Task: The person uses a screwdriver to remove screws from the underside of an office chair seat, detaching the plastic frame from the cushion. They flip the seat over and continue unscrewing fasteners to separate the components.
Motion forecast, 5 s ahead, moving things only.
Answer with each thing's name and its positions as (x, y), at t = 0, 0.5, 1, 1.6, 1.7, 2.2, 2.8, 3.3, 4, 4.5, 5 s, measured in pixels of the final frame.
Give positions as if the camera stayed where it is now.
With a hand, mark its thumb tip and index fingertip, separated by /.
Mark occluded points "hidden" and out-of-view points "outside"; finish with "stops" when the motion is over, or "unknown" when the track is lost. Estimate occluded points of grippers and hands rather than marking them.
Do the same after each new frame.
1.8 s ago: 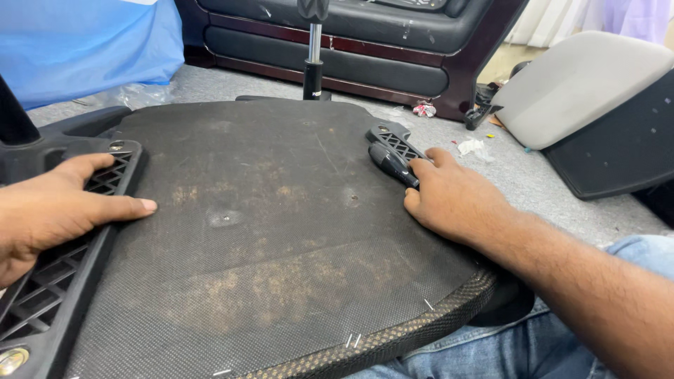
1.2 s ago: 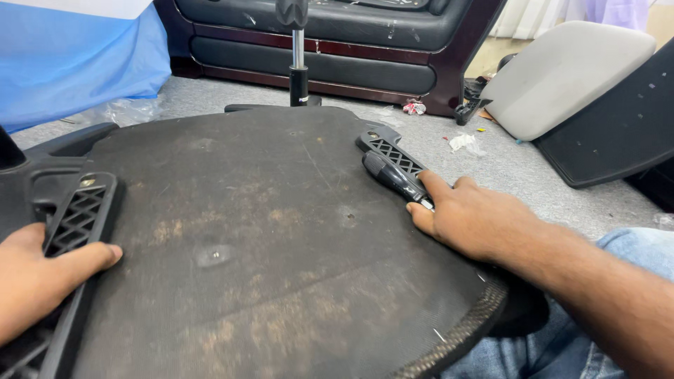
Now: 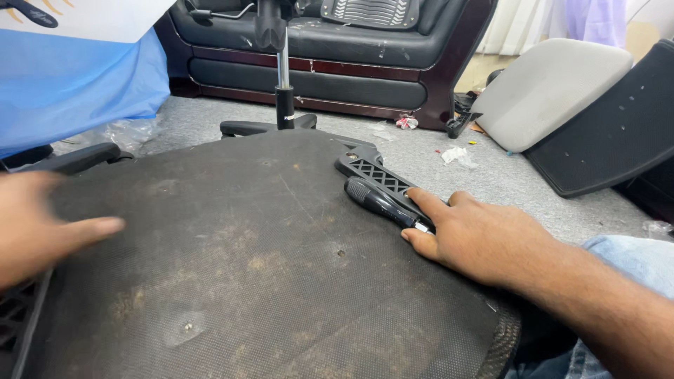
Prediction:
black office chair seat with armrests: (263, 268) (270, 253) (308, 150) (316, 139) (321, 135) (317, 155) (275, 162) (266, 156) (252, 142) (243, 161) (243, 161)
black-handled screwdriver: (392, 208) (416, 205) (440, 167) (464, 166) (465, 155) (457, 168) (442, 202) (445, 201) (451, 205) (519, 114) (464, 113)
left hand: (132, 235)/(79, 205) (53, 226)/(56, 229) (167, 70)/(171, 65) (259, 131)/(261, 124) (261, 133)/(264, 125) (229, 120)/(231, 107) (140, 184)/(149, 181) (141, 190)/(130, 175) (302, 167)/(307, 153) (444, 167)/(455, 173) (426, 138)/(446, 140)
right hand: (411, 234)/(415, 198) (441, 241)/(437, 187) (438, 206)/(459, 175) (435, 200)/(454, 170) (439, 190)/(454, 159) (434, 209)/(449, 160) (436, 248)/(444, 210) (434, 236)/(447, 214) (437, 225)/(445, 212) (471, 127)/(488, 123) (472, 85)/(503, 62)

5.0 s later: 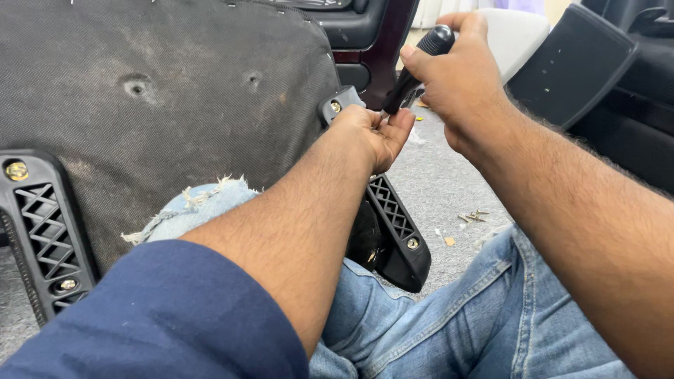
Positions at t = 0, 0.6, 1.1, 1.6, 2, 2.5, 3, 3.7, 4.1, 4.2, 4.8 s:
black-handled screwdriver: (405, 84) (400, 48) (403, 47) (403, 73) (398, 71) (393, 74) (392, 76) (381, 79) (379, 79) stops
left hand: (375, 113)/(394, 113) (373, 63)/(391, 70) (382, 61)/(396, 71) (396, 92)/(399, 90) (393, 88)/(398, 89) (390, 93)/(396, 93) (390, 93)/(394, 92) (394, 88)/(391, 91) (391, 95)/(399, 89) (392, 95)/(397, 87) (379, 135)/(382, 129)
right hand: (406, 55)/(433, 31) (394, 55)/(413, 20) (398, 63)/(413, 28) (407, 90)/(417, 56) (405, 88)/(415, 52) (403, 85)/(397, 57) (403, 89)/(399, 58) (390, 76)/(405, 62) (393, 91)/(387, 63) (401, 95)/(387, 72) (382, 81)/(396, 72)

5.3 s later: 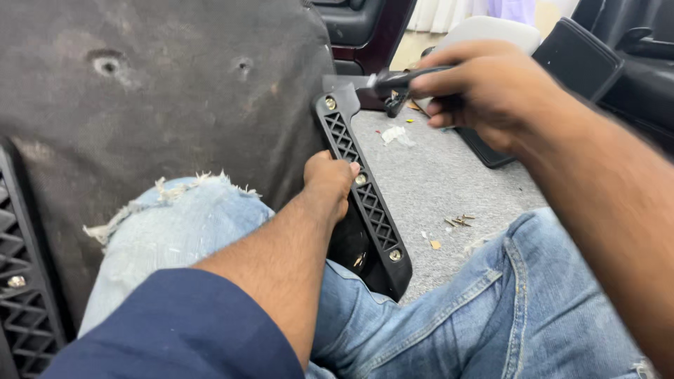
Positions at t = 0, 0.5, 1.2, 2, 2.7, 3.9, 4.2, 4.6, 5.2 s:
black office chair seat with armrests: (174, 142) (199, 154) (185, 150) (192, 148) (282, 141) (306, 170) (282, 174) (252, 141) (202, 125)
black-handled screwdriver: (395, 81) (401, 160) (385, 167) (376, 181) (432, 174) (462, 199) (420, 192) (385, 164) (361, 176)
left hand: (355, 163)/(354, 154) (372, 168)/(366, 160) (348, 162)/(336, 154) (358, 201)/(323, 155) (403, 186)/(372, 153) (440, 305)/(444, 279) (397, 267)/(392, 265) (288, 155)/(309, 162) (162, 136)/(158, 174)
right hand: (423, 75)/(419, 71) (386, 179)/(379, 186) (372, 174)/(367, 180) (370, 193)/(351, 191) (408, 188)/(398, 188) (408, 186)/(398, 191) (370, 177)/(369, 182) (318, 145)/(314, 155) (354, 140)/(340, 159)

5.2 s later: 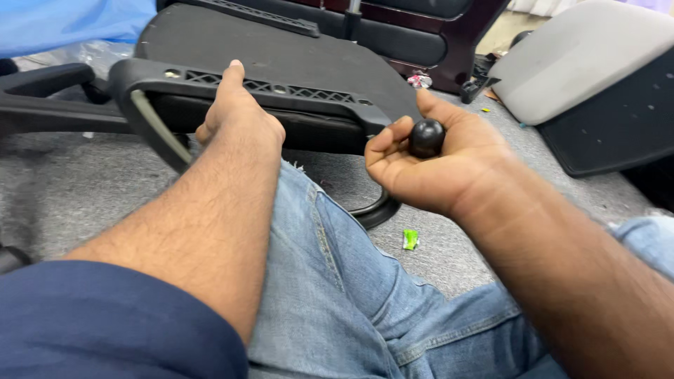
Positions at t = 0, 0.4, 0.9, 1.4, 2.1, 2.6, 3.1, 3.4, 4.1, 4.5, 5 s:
black office chair seat with armrests: (269, 68) (287, 82) (260, 80) (213, 84) (192, 90) (238, 131) (342, 176) (346, 194) (342, 203) (334, 206) (342, 182)
black-handled screwdriver: (427, 137) (520, 137) (437, 121) (344, 149) (350, 96) (444, 144) (545, 271) (478, 304) (360, 48) (257, 44) (185, 6)
left hand: (233, 70)/(223, 110) (283, 90)/(264, 132) (221, 91)/(158, 131) (102, 57)/(103, 66) (80, 66)/(88, 81) (75, 61)/(89, 72) (211, 64)/(219, 77) (199, 89)/(209, 98) (177, 135)/(170, 125) (167, 132)/(169, 122) (150, 132)/(156, 150)
right hand: (427, 96)/(407, 115) (480, 120)/(477, 135) (408, 119)/(414, 127) (329, 118)/(327, 122) (325, 78)/(329, 86) (375, 144)/(370, 177) (465, 315)/(482, 311) (482, 342)/(486, 343) outside outside (177, 74)/(170, 49)

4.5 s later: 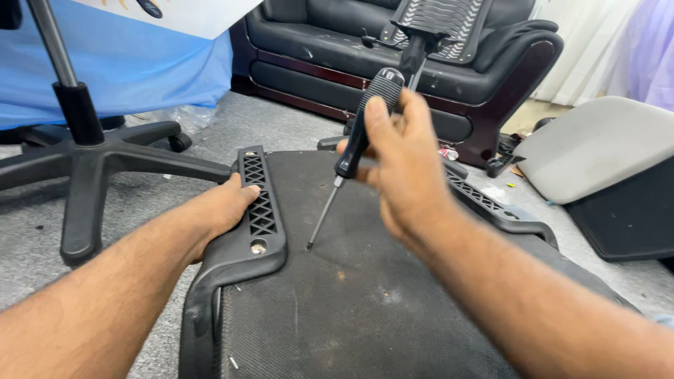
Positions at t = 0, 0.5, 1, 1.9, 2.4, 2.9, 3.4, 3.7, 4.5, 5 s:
black office chair seat with armrests: (384, 268) (399, 249) (398, 248) (391, 252) (397, 253) (398, 252) (396, 248) (398, 251) (401, 246) (403, 243)
black-handled screwdriver: (356, 142) (308, 114) (292, 131) (294, 126) (296, 128) (284, 130) (268, 137) (278, 134) (278, 130) (284, 123)
left hand: (255, 192)/(252, 182) (248, 193)/(245, 206) (259, 258)/(267, 242) (278, 280)/(265, 240) (288, 272)/(271, 242) (280, 253)/(273, 240) (283, 250)/(277, 234) (291, 247)/(274, 247) (287, 241)/(281, 234) (289, 241)/(273, 240)
right hand: (370, 105)/(376, 92) (295, 159)/(287, 138) (276, 186)/(280, 150) (274, 185)/(292, 138) (276, 188)/(286, 138) (266, 203)/(268, 160) (262, 218)/(256, 204) (272, 210)/(260, 195) (264, 217)/(261, 196) (277, 203)/(266, 187)

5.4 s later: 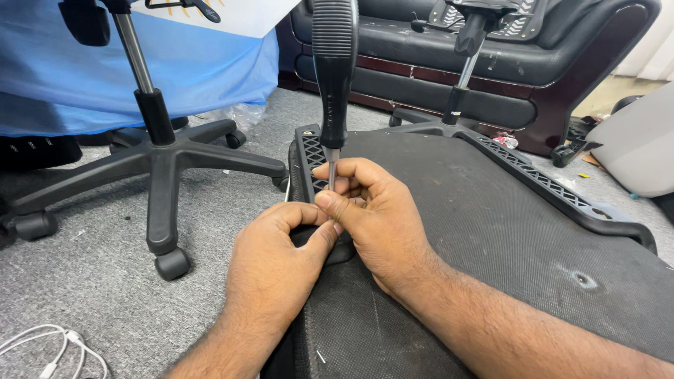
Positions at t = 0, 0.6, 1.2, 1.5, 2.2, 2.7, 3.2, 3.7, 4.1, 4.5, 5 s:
black office chair seat with armrests: (463, 234) (462, 232) (465, 232) (460, 233) (464, 231) (474, 225) (470, 226) (464, 233) stops
black-handled screwdriver: (334, 105) (327, 107) (327, 103) (333, 105) (334, 106) (345, 94) (364, 87) (351, 102) (344, 102) (342, 97) (308, 99)
left hand: (340, 222)/(326, 217) (341, 225)/(329, 220) (342, 225)/(334, 218) (342, 226)/(329, 221) (340, 226)/(331, 219) (344, 212)/(335, 201) (342, 201)/(340, 198) (335, 209)/(339, 202) (329, 205)/(339, 213) (333, 206)/(330, 207) (334, 202)/(333, 209)
right hand: (318, 196)/(314, 175) (326, 191)/(316, 170) (331, 193)/(315, 174) (329, 190)/(315, 169) (331, 189)/(313, 173) (329, 179)/(321, 164) (338, 167)/(332, 156) (339, 178)/(329, 155) (335, 176)/(321, 154) (328, 174)/(319, 162) (324, 168)/(307, 152)

